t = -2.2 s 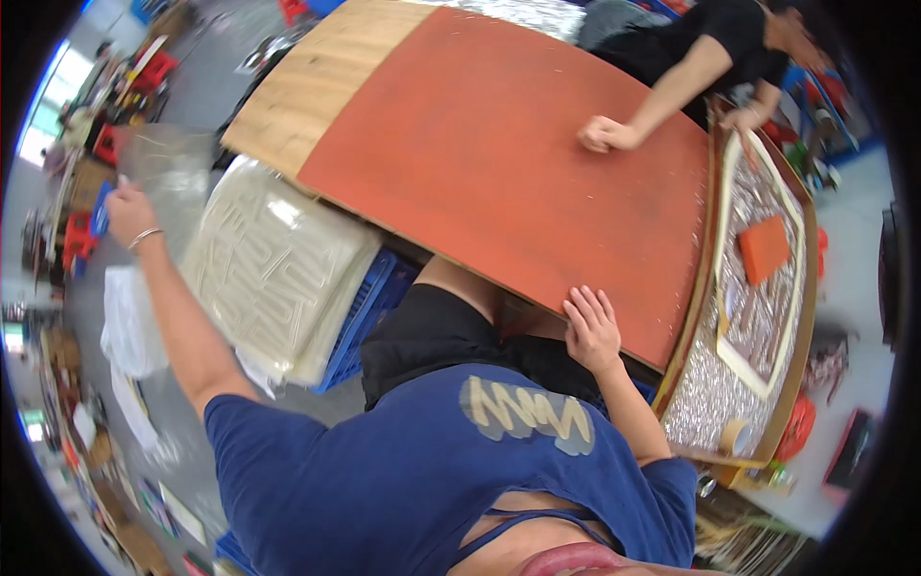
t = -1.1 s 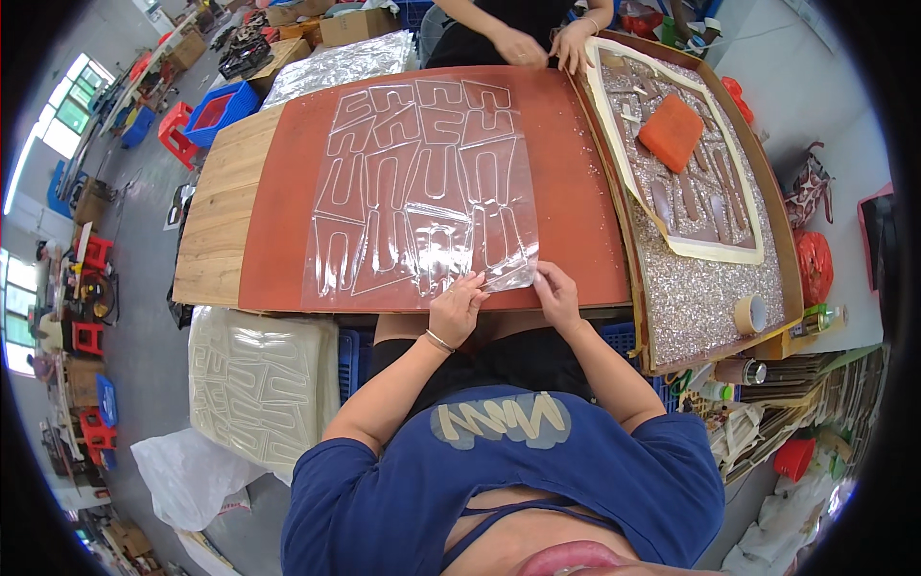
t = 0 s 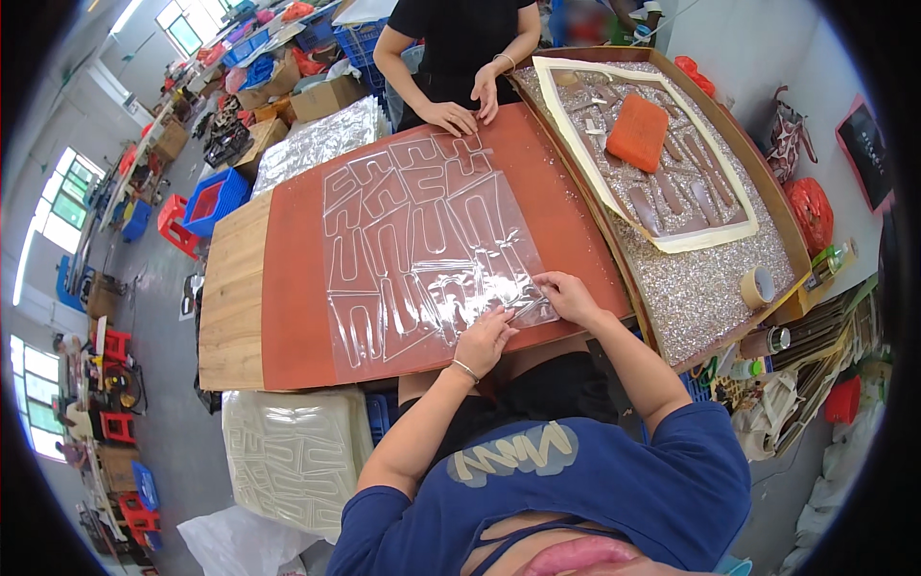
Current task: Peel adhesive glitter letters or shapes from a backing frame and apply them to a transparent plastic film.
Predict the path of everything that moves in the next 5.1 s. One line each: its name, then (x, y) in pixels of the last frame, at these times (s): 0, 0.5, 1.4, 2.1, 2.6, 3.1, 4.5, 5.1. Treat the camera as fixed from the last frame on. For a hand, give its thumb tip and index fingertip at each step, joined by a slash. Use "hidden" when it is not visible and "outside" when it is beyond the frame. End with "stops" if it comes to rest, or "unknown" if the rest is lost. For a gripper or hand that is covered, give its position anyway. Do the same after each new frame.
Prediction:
transparent plastic sheet with outlined shapes: (427, 248) (428, 245) (436, 254) (439, 244) (438, 233) (438, 238) (452, 234) (447, 238)
left hand: (512, 332)/(510, 318) (348, 313)/(322, 327) (342, 308)/(327, 310) (568, 321)/(563, 315) (561, 314)/(555, 310) (560, 319)/(554, 317) (466, 271)/(450, 250) (458, 270)/(448, 256)
right hand: (543, 286)/(535, 276) (541, 283)/(537, 277) (556, 278)/(545, 274) (551, 274)/(540, 269) (552, 296)/(558, 317) (559, 317)/(554, 322) (536, 288)/(525, 281) (549, 266)/(541, 255)

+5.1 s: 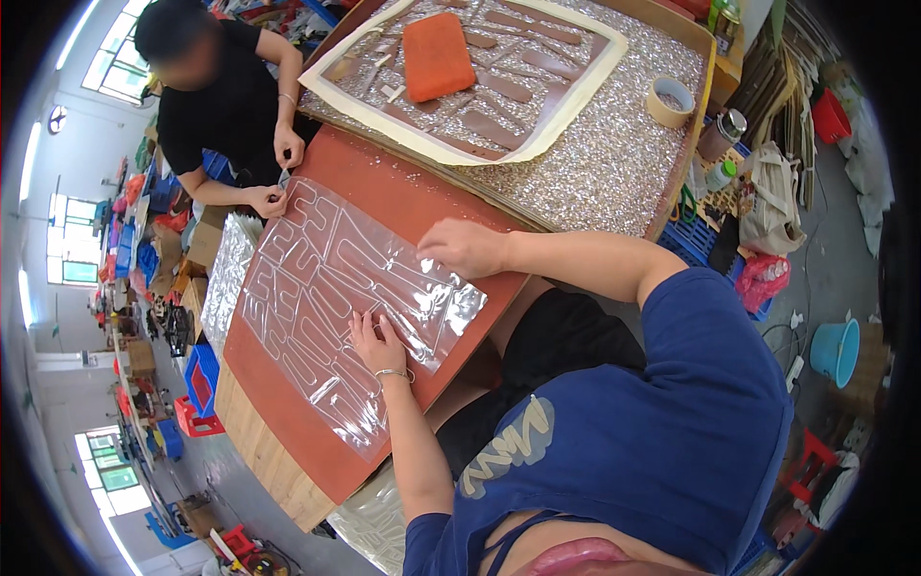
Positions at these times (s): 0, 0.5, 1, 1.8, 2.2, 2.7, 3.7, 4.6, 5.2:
transparent plastic sheet with outlined shapes: (353, 302) (352, 301) (351, 299) (352, 308) (348, 303) (346, 294) (343, 332) (358, 302) (351, 297)
left hand: (381, 320)/(367, 313) (384, 318)/(372, 312) (396, 288)/(389, 286) (387, 284)/(372, 278) (389, 283)/(375, 277) (386, 281)/(370, 278) (396, 306)/(378, 296) (273, 279)/(258, 283) (264, 271)/(252, 276)
right hand: (441, 264)/(425, 262) (491, 171)/(467, 132) (524, 123)/(503, 115) (391, 228)/(363, 212) (380, 247)/(362, 231) (338, 226)/(318, 192) (276, 233)/(269, 227) (307, 270)/(293, 258) (330, 302)/(316, 295)

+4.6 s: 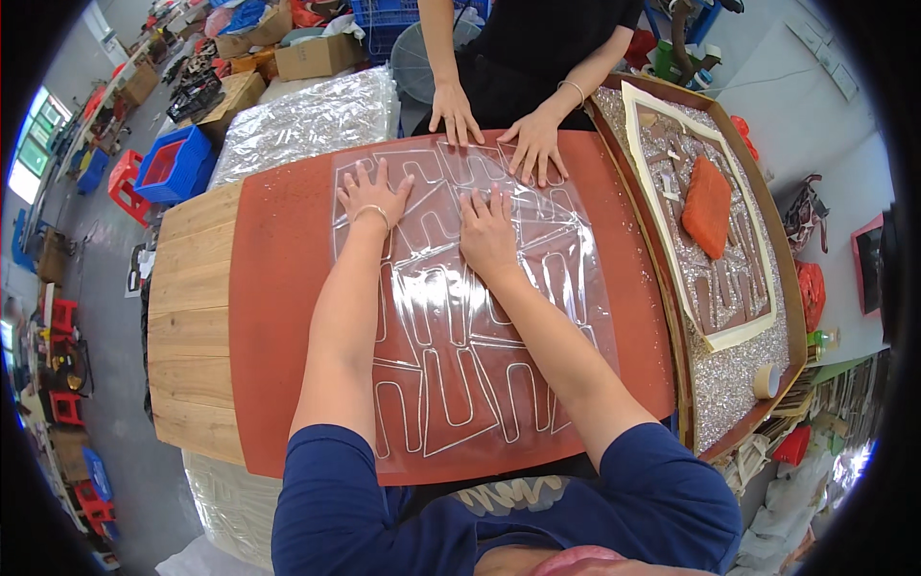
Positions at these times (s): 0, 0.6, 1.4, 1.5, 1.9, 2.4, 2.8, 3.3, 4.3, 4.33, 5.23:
thin clear plastic film: hidden hidden hidden hidden hidden (465, 294) (467, 290) (469, 291) (472, 295) (471, 297) (467, 378)
left hand: (408, 180)/(379, 161) (402, 160)/(377, 148) (389, 173)/(389, 162) (380, 181)/(381, 169) (375, 185)/(380, 176) (370, 209)/(370, 201) (358, 174)/(372, 159) (347, 187)/(353, 169) (346, 214)/(345, 208) (347, 216)/(345, 211) (307, 366)/(306, 364)
right hand: (468, 221)/(466, 194) (469, 279)/(462, 258) (482, 279)/(475, 258) (486, 289)/(477, 273) (499, 313)/(485, 294) (507, 308)/(493, 291) (500, 311)/(492, 294) (499, 310)/(491, 294) (525, 298)/(515, 280) (527, 298)/(517, 281) (541, 456)/(528, 449)

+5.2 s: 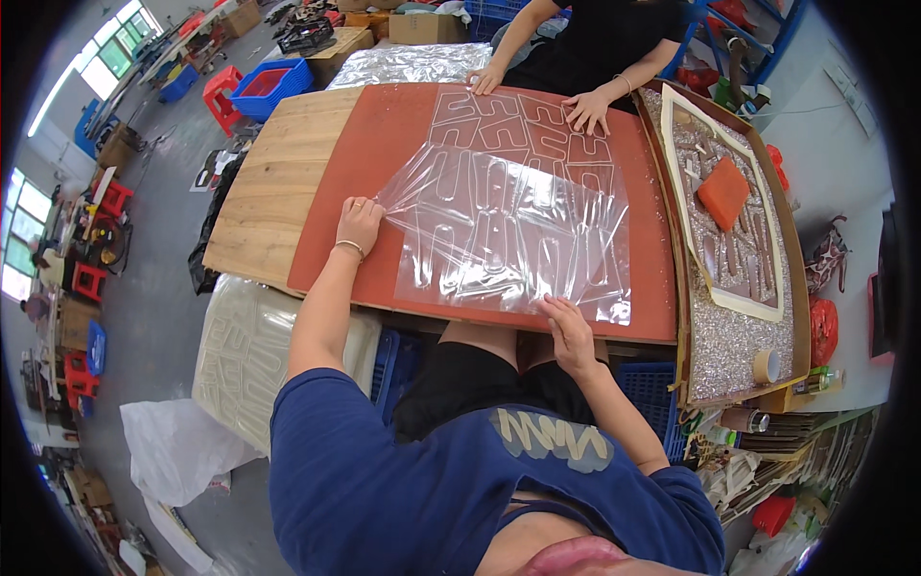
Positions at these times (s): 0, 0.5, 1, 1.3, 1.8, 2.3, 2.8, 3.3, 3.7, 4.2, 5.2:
thin clear plastic film: (507, 238) (498, 306) (511, 300) (518, 303) (503, 299) (482, 318) (450, 290) (390, 306) (308, 351) (224, 416) (300, 196)
left hand: (378, 215)/(378, 214) (360, 346)/(358, 344) (478, 364)/(464, 312) (531, 382)/(553, 346) (513, 401)/(532, 374) (352, 434)/(379, 413) (276, 366)/(292, 348) (171, 353)/(182, 336) (132, 405)/(141, 393) (160, 547)/(160, 535) (267, 28)/(258, 5)
right hand: (552, 319)/(543, 303) (568, 422)/(558, 412) (558, 419)/(551, 403) (579, 409)/(590, 401) (599, 247)/(599, 229) (584, 333)/(579, 306) (584, 320)/(591, 297) (481, 400)/(499, 366) (355, 496)/(367, 469) (297, 481)/(289, 467) (356, 255)/(345, 276)

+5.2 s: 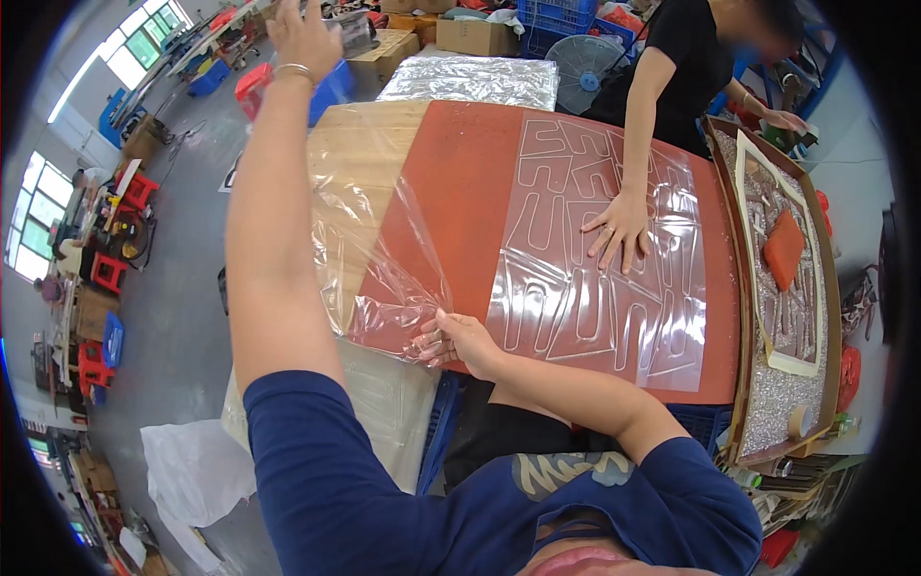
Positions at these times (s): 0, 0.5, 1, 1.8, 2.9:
left hand: (331, 22)/outside (291, 12)/(266, 10) (386, 233)/(378, 231) (450, 357)/(454, 339) (525, 399)/(538, 393)
right hand: (438, 310)/(422, 331) (442, 298)/(428, 319) (449, 283)/(432, 313) (538, 396)/(529, 404) (817, 313)/(815, 311)

